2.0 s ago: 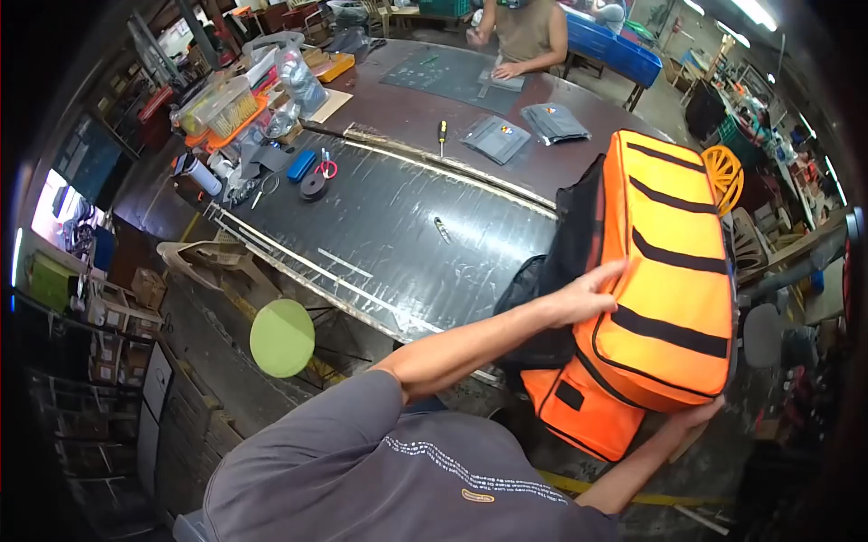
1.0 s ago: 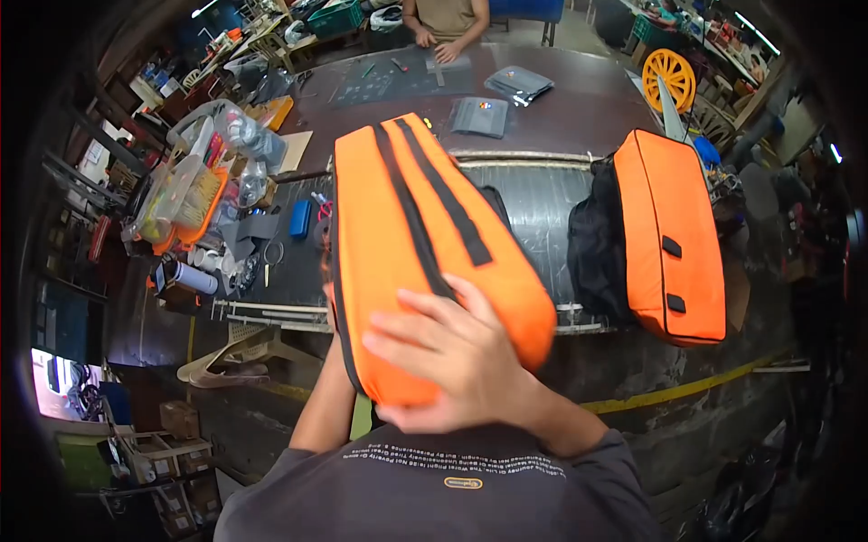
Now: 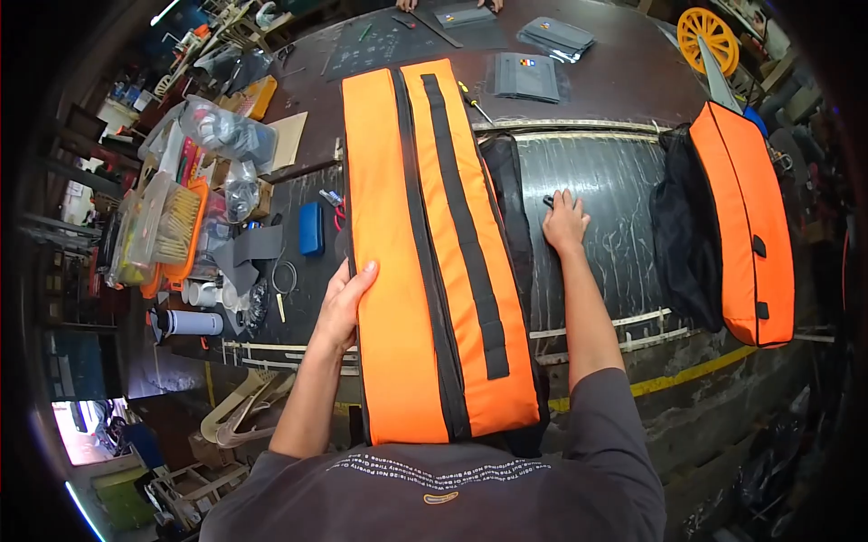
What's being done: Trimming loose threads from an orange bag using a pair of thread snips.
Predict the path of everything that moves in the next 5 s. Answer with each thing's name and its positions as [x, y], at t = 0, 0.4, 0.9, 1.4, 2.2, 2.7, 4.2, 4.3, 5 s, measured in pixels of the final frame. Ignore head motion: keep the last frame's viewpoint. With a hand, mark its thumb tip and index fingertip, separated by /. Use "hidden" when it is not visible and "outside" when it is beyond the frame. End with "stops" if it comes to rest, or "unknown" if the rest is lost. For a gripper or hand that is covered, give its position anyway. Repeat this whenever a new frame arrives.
large orange bag with black zipper: [434, 257] [457, 286] [499, 302] [458, 289] [447, 211] [448, 221] [497, 270] [499, 271] [483, 262]
small black thread snips: [549, 202] [589, 224] [601, 365] [549, 366] hidden hidden [546, 359] [543, 366] [571, 375]
left hand: [371, 264]/[378, 247] [390, 286]/[400, 256] [456, 187]/[483, 181] [374, 244]/[373, 227] [255, 208]/[262, 197] [375, 274]/[373, 242] [374, 176]/[370, 158] [378, 188]/[366, 166] [485, 317]/[487, 315]
right hand: [549, 204]/[557, 191] [583, 233]/[581, 231] [537, 365]/[556, 391] [496, 361]/[509, 385] [355, 353]/[363, 371] [596, 225]/[599, 204] [528, 374]/[536, 371] [519, 381]/[527, 377] [537, 412]/[545, 386]

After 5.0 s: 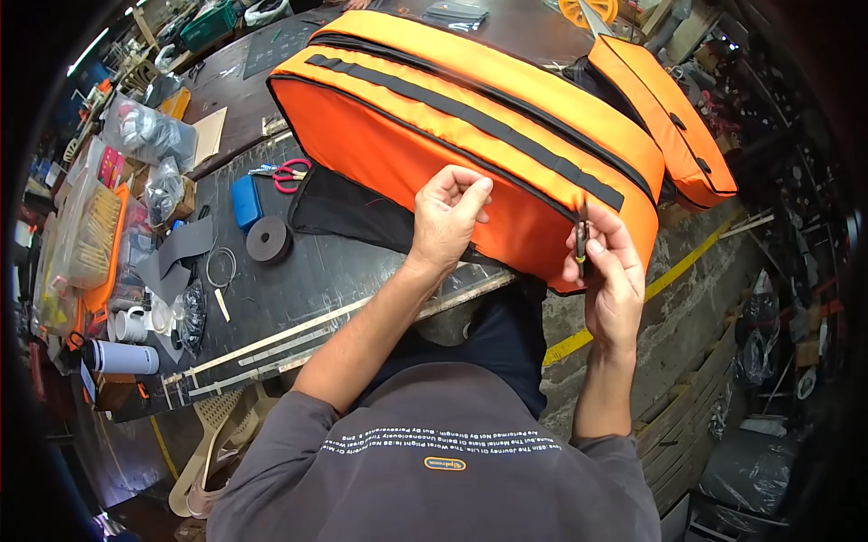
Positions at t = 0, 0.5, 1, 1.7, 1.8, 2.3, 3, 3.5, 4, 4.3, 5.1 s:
large orange bag with black zipper: [468, 149] [468, 149] [468, 149] [468, 149] [468, 149] [455, 147] [465, 138] [499, 136] [484, 126] [448, 157] [436, 167]
small black thread snips: [580, 241] [519, 186] [502, 183] [502, 182] [505, 177] [561, 165] [584, 147] [575, 253] [558, 337] [609, 311] [527, 231]
left hand: [488, 178]/[486, 181] [480, 184]/[480, 187] [477, 188]/[477, 191] [480, 189]/[480, 193] [478, 191]/[479, 197] [379, 127]/[357, 120] [361, 88]/[348, 61] [395, 5]/outside outside [483, 168]/[464, 119] [442, 225]/[445, 213]
right hand: [591, 236]/[584, 205] [525, 195]/[526, 175] [521, 200]/[507, 178] [517, 194]/[509, 175] [518, 189]/[512, 169] [534, 168]/[553, 133] [554, 139]/[577, 129] [685, 201]/[663, 191] [541, 330]/[525, 354] [587, 297]/[578, 313] [521, 220]/[526, 207]

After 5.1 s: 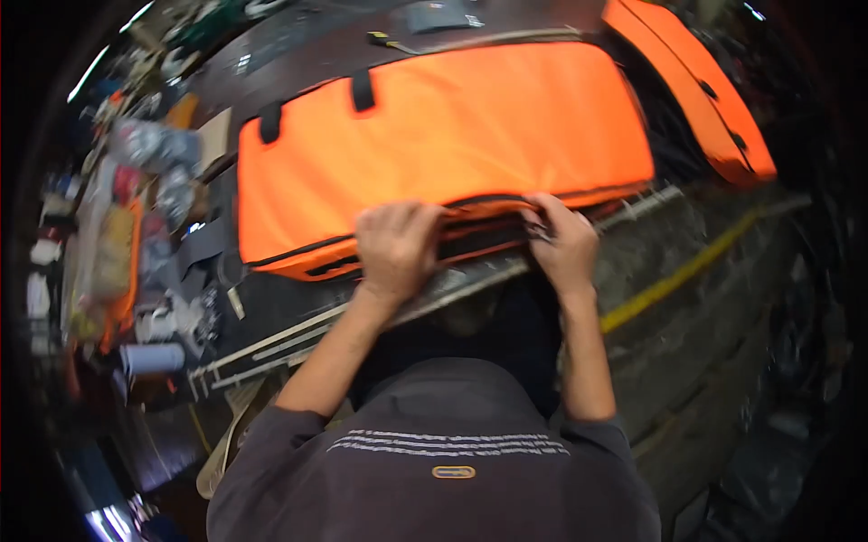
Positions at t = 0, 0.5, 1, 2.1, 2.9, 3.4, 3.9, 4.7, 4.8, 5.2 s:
large orange bag with black zipper: [441, 152] [444, 152] [464, 155] stops
small black thread snips: [537, 224] [601, 219] hidden [609, 261] [621, 205] [596, 194] [593, 193] [592, 193] [589, 191] [614, 197]
left hand: [438, 220]/[439, 207] [443, 220]/[444, 209] [442, 223]/[459, 198] [546, 178]/[544, 175] [557, 175]/[552, 167] [562, 175]/[554, 178] [560, 176]/[554, 179] [557, 170]/[551, 174] [558, 170]/[551, 173] [560, 179]/[550, 179]
right hand: [532, 211]/[536, 197] [583, 209]/[602, 189] [621, 188]/[615, 209] [588, 247]/[584, 253] [607, 204]/[623, 194] [587, 194]/[602, 193] [582, 195]/[601, 193] [577, 194]/[596, 189] [574, 193]/[594, 189] [599, 191]/[612, 195]

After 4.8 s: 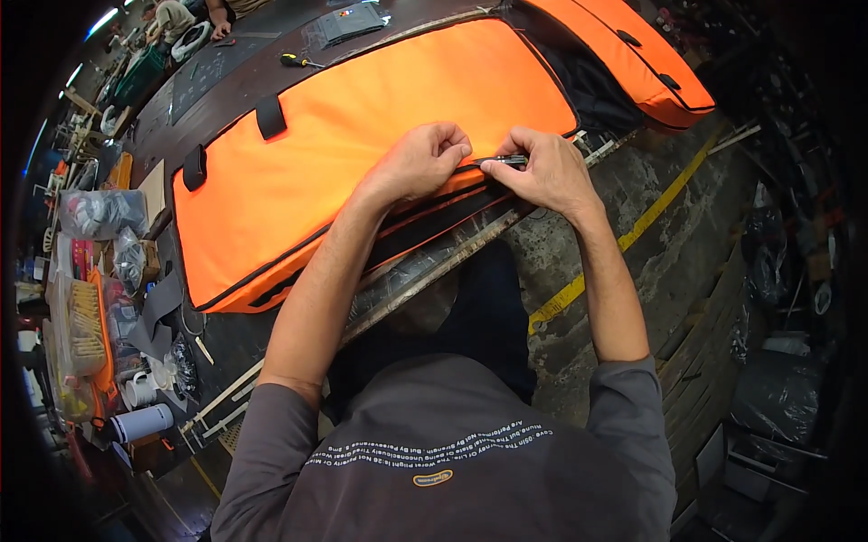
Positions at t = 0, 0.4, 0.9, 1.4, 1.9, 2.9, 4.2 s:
small black thread snips: [503, 161] [531, 160] [507, 162] [503, 164] [500, 164] [519, 156] [512, 160]
right hand: [488, 168]/[509, 158] [513, 159]/[529, 159] [496, 166]/[516, 158] [484, 169]/[508, 159] [481, 171]/[504, 159] [505, 159]/[528, 150] [499, 165]/[520, 158]

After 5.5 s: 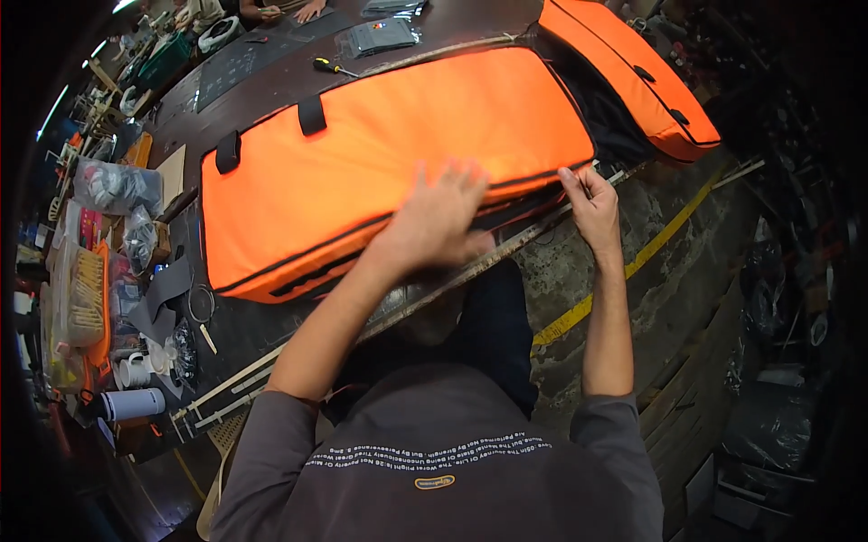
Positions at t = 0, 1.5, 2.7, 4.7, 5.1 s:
large orange bag with black zipper: [396, 165] [367, 151] [388, 210] [345, 139] [345, 139]
small black thread snips: hidden [522, 158] hidden [538, 77] [510, 85]
left hand: [500, 255]/[500, 200] [202, 185]/[210, 190] [241, 323]/[223, 316] [461, 102]/[453, 101] [465, 104]/[461, 101]
right hand: [560, 169]/[574, 195] [500, 146]/[496, 180] [679, 199]/[663, 196] [517, 92]/[533, 64] [517, 92]/[526, 81]

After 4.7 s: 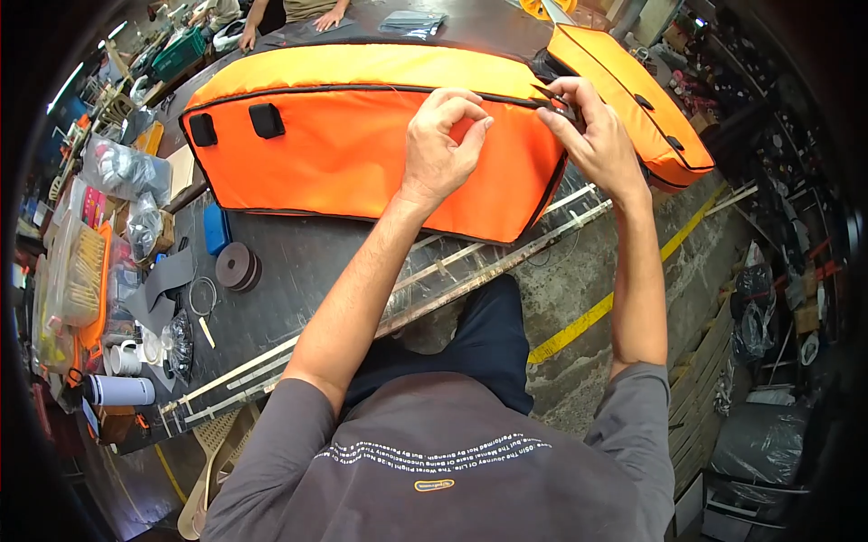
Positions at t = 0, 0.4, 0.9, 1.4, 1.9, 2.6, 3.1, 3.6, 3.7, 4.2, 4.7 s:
large orange bag with black zipper: [380, 142] [380, 142] [380, 142] [380, 142] [380, 142] [380, 142] [380, 142] [380, 142] [380, 142] [366, 153] [349, 157]
small black thread snips: [556, 102] [532, 107] [518, 106] [525, 106] [539, 84] [521, 99] [506, 105] [498, 109] [495, 109] [495, 122] [477, 137]
left hand: [485, 119]/[479, 118] [489, 121]/[485, 119] [490, 128]/[484, 126] [482, 137]/[470, 135] [471, 113]/[460, 106] [472, 109]/[459, 105] [471, 110]/[466, 111] [474, 117]/[469, 118] [474, 118]/[470, 120] [447, 145]/[438, 151] [391, 138]/[371, 147]
right hand: [536, 114]/[551, 90] [536, 114]/[545, 105] [532, 114]/[536, 112] [524, 110]/[532, 96] [523, 86]/[543, 73] [519, 109]/[525, 93] [523, 119]/[518, 105] [517, 123]/[508, 109] [515, 123]/[507, 110] [512, 136]/[507, 120] [473, 148]/[477, 124]

